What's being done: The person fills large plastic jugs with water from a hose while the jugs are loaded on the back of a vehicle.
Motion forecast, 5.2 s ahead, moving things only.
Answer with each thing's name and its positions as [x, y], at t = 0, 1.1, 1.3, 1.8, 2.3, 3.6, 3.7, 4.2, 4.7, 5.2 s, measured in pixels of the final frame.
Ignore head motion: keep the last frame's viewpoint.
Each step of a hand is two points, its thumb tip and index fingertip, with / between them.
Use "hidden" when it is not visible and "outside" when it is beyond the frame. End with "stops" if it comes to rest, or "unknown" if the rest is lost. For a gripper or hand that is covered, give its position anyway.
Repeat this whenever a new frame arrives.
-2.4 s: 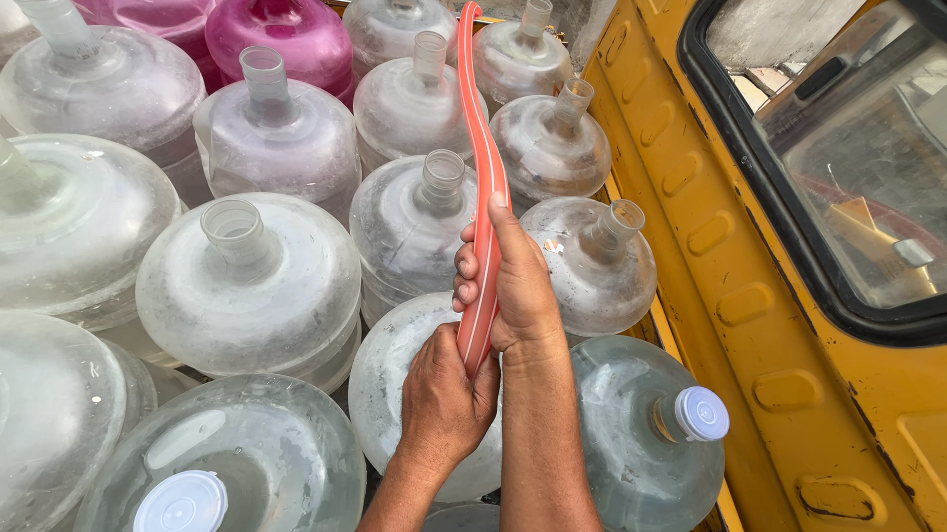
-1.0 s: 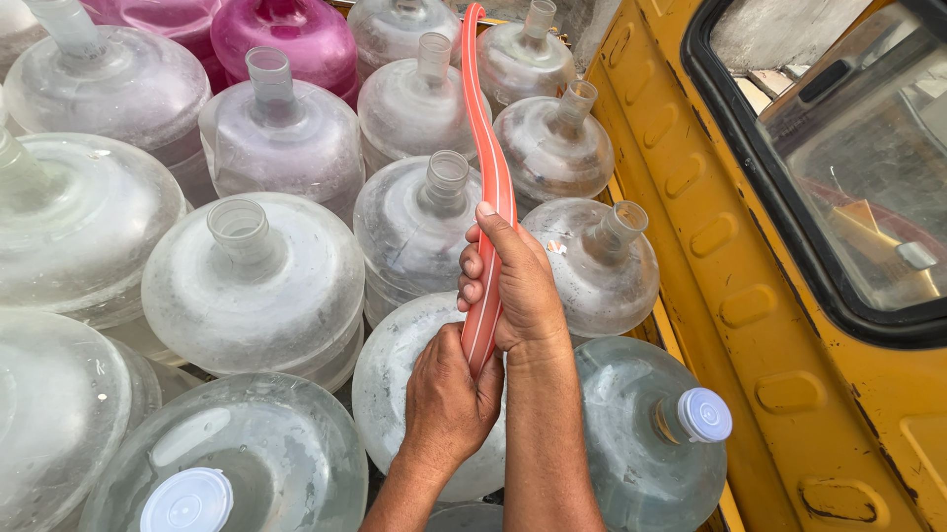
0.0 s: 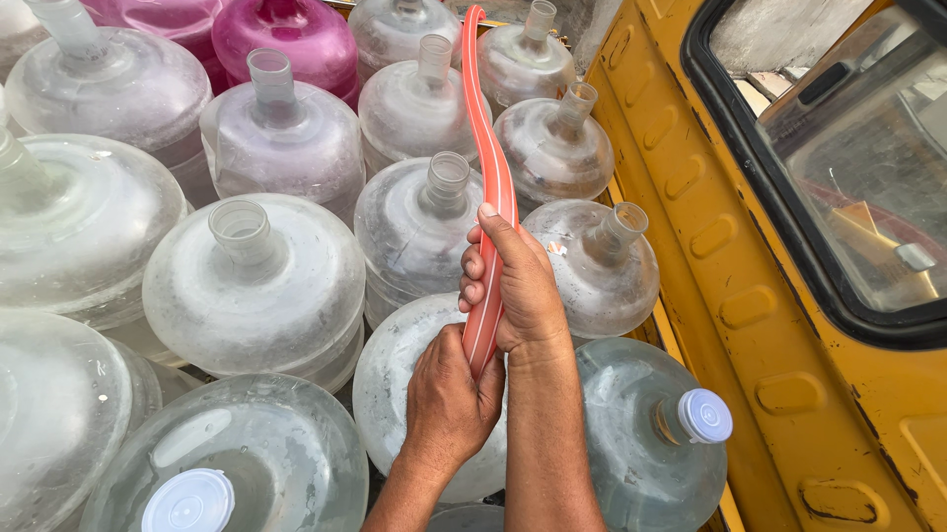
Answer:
left hand: [496, 357]/[475, 344] [496, 356]/[475, 345] [498, 357]/[475, 346] [497, 356]/[475, 345] [498, 353]/[474, 340] [499, 352]/[466, 308] stops

